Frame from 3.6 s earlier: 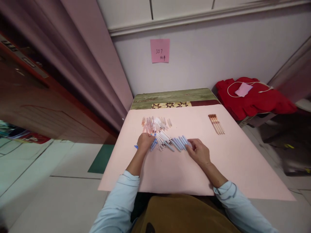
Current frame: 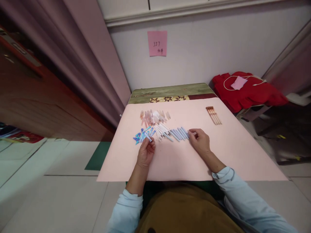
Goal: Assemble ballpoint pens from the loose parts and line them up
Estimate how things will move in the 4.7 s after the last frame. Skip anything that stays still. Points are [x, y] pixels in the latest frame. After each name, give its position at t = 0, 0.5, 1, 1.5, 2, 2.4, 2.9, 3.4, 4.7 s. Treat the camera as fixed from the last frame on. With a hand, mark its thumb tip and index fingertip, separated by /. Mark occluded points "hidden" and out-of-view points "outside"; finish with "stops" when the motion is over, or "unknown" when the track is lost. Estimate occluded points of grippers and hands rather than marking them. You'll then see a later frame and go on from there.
light blue pen upper barrel with blue end: [148, 137] [151, 138] [152, 138] [147, 137] [149, 138] [149, 139] [149, 138] [151, 139] [158, 143]
left hand: [148, 138]/[150, 138] [151, 140]/[152, 137] [153, 141]/[154, 138] [147, 138]/[147, 137] [149, 140]/[149, 139] [149, 141]/[149, 139] [150, 141]/[149, 138] [152, 141]/[152, 139] [160, 147]/[160, 145]
right hand: [190, 133]/[190, 132] [171, 141]/[173, 139] [181, 146]/[183, 145] [174, 145]/[173, 145] [164, 141]/[163, 141] [164, 139]/[163, 139] [161, 140]/[162, 141] [160, 139]/[162, 140] [163, 148]/[167, 152]

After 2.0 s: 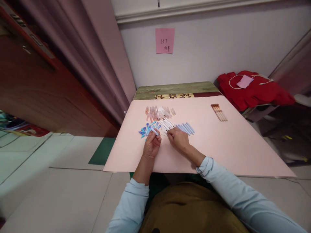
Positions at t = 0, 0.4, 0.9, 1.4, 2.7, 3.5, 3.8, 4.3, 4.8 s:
light blue pen upper barrel with blue end: [155, 131] [155, 131] [155, 131] [157, 132] [163, 136] [155, 133] [157, 134] [162, 135] [162, 135]
left hand: [156, 132]/[155, 131] [155, 133]/[155, 131] [156, 133]/[155, 131] [158, 134]/[158, 131] [166, 139]/[166, 137] [155, 133]/[155, 132] [157, 134]/[157, 133] [163, 135]/[163, 135] [165, 136]/[166, 136]
right hand: [170, 134]/[168, 135] [169, 133]/[168, 133] [167, 134]/[167, 135] [165, 133]/[167, 134] [169, 139]/[172, 144] [165, 138]/[166, 139] [168, 137]/[168, 138] stops

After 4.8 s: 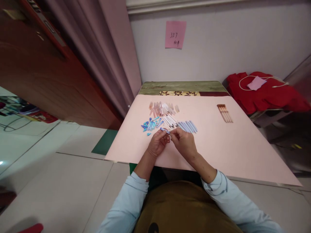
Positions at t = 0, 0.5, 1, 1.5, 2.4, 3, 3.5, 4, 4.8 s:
left hand: [167, 131]/[168, 131] [165, 131]/[166, 132] [164, 131]/[165, 133] [159, 128]/[160, 129] [161, 128]/[162, 128] [165, 127]/[167, 127] [164, 126]/[166, 129] [166, 127]/[165, 133] [164, 127]/[166, 129]
right hand: [173, 134]/[171, 135] [171, 133]/[171, 134] [167, 132]/[171, 134] [178, 133]/[177, 135] [173, 129]/[173, 129] [180, 129]/[180, 128] [177, 131]/[178, 131] [169, 129]/[170, 128] [188, 131]/[188, 130]

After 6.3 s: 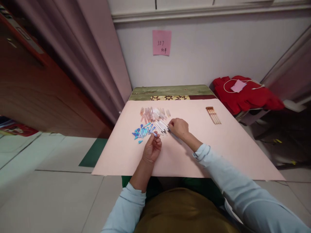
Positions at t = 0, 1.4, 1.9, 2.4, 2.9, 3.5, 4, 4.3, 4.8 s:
light blue pen lower barrel: [185, 130] [185, 130] [185, 130] [185, 130] [185, 128] [191, 129] [178, 149] stops
white ink refill with dark tip: [165, 124] [165, 140] stops
right hand: [171, 124]/[171, 126] [188, 140]/[187, 142] [182, 143]/[183, 142] [181, 141]/[183, 142] [188, 131]/[188, 133] [193, 135]/[192, 136] [184, 154]/[182, 152] stops

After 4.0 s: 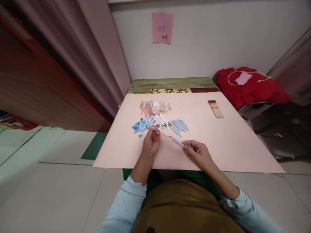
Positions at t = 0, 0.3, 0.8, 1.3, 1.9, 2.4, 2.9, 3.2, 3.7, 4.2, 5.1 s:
light blue pen upper barrel with blue end: [155, 127] [154, 128] [155, 129] [154, 128] [159, 130] [161, 130] [162, 126] [165, 110] [161, 99] stops
light blue pen lower barrel: [179, 143] [179, 143] [178, 142] [176, 143] [175, 140] [174, 136] [175, 133] [178, 111] [173, 104] [174, 104] [172, 105]
left hand: [151, 128]/[154, 127] [151, 128]/[154, 127] [153, 128]/[155, 127] [152, 128]/[155, 127] [158, 129]/[161, 129] [158, 128]/[160, 128] [161, 125]/[162, 125] [163, 108]/[163, 109] [165, 100]/[165, 100] stops
right hand: [185, 147]/[182, 146] [184, 148]/[182, 147] [183, 147]/[181, 145] [180, 149]/[179, 144] [177, 145]/[178, 144] [179, 142]/[179, 139] [178, 136]/[178, 133] [178, 113]/[179, 110] [176, 106]/[177, 105] [177, 105]/[177, 103] [177, 106]/[176, 111]

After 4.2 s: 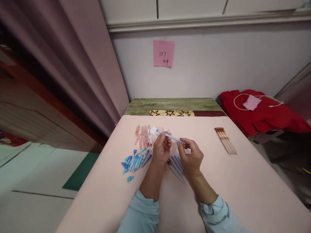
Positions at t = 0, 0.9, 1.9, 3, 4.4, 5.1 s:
left hand: [165, 133]/[167, 133] [166, 135]/[168, 135] [164, 135]/[166, 135] [166, 136]/[167, 136] [167, 137]/[169, 138] [168, 137]/[170, 138]
right hand: [181, 143]/[181, 140] [181, 145]/[180, 149] [176, 147]/[179, 142] [176, 147]/[178, 144] [174, 147]/[177, 144] [178, 147]/[176, 150]

